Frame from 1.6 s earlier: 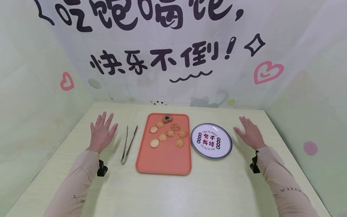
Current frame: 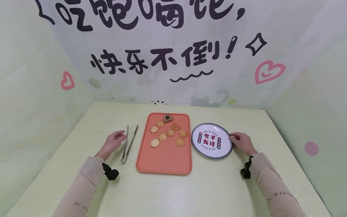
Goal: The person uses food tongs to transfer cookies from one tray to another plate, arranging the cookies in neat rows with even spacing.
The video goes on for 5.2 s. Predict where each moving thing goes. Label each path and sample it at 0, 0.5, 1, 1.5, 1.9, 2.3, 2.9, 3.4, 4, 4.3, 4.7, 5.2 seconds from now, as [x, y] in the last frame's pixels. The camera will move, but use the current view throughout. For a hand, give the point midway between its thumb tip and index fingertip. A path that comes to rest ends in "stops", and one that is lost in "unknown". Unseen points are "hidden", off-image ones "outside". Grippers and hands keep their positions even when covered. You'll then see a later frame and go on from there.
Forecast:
metal food tongs: [128, 144] [128, 144] [128, 143] [127, 143] [126, 143] [125, 143] [124, 139] [131, 137] [142, 136] [143, 136] [147, 136] [154, 138]
left hand: [124, 133] [128, 137] [129, 138] [128, 139] [129, 139] [127, 140] [126, 136] [134, 134] [146, 133] [147, 133] [152, 135] [159, 138]

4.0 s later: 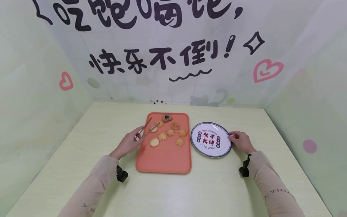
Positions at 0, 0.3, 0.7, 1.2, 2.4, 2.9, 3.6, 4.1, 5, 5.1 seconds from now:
metal food tongs: [141, 135] [142, 135] [146, 135] [154, 137] [158, 138] [159, 138] [158, 136] stops
left hand: [145, 133] [147, 132] [151, 134] [159, 137] [162, 137] [163, 136] [163, 136] [162, 136] stops

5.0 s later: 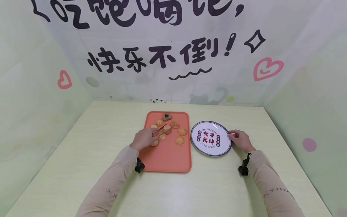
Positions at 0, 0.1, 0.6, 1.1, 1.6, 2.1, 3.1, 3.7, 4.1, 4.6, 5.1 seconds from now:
metal food tongs: [156, 134] [156, 135] [155, 135] [156, 136] [156, 135] [156, 134] [169, 131] [186, 133] [190, 132] stops
golden leaf-shaped cookie: [168, 128] [167, 129] [167, 130] [168, 130] [168, 129] [167, 128] [182, 126] [197, 128] stops
left hand: [160, 134] [160, 134] [160, 135] [160, 135] [160, 135] [160, 134] [175, 131] [190, 134] [192, 132] stops

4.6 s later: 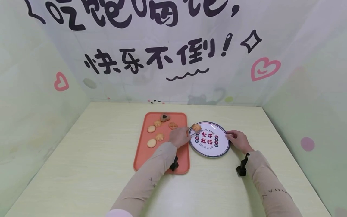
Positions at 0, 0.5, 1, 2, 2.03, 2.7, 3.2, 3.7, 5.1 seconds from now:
metal food tongs: [189, 133] [189, 132] [184, 130] [160, 130] [160, 130] [163, 131] stops
left hand: [191, 135] [192, 133] [188, 128] [166, 128] [166, 129] [167, 130] [168, 129] stops

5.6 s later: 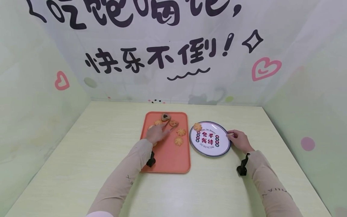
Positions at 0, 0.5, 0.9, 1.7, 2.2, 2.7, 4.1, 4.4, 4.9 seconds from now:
metal food tongs: [165, 130] [164, 129] [164, 129] [161, 129] [173, 132] [186, 133] [200, 132] stops
pretzel-shaped cookie: [173, 123] [173, 123] [173, 122] [174, 121] [186, 124] [198, 126] [208, 126] [207, 126] [209, 131]
left hand: [168, 127] [167, 128] [167, 127] [167, 127] [179, 131] [191, 133] [203, 133] stops

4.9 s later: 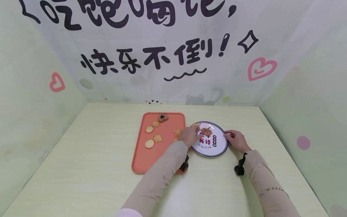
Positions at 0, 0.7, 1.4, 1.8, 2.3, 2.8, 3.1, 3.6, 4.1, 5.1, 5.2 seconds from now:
metal food tongs: [198, 133] [198, 135] [197, 133] [197, 132] [196, 131] [180, 123] [164, 123] [147, 124] [150, 123] [156, 124] [156, 124]
left hand: [201, 131] [202, 136] [201, 134] [201, 134] [200, 130] [188, 122] [174, 119] [155, 121] [156, 120] [159, 123] [159, 122]

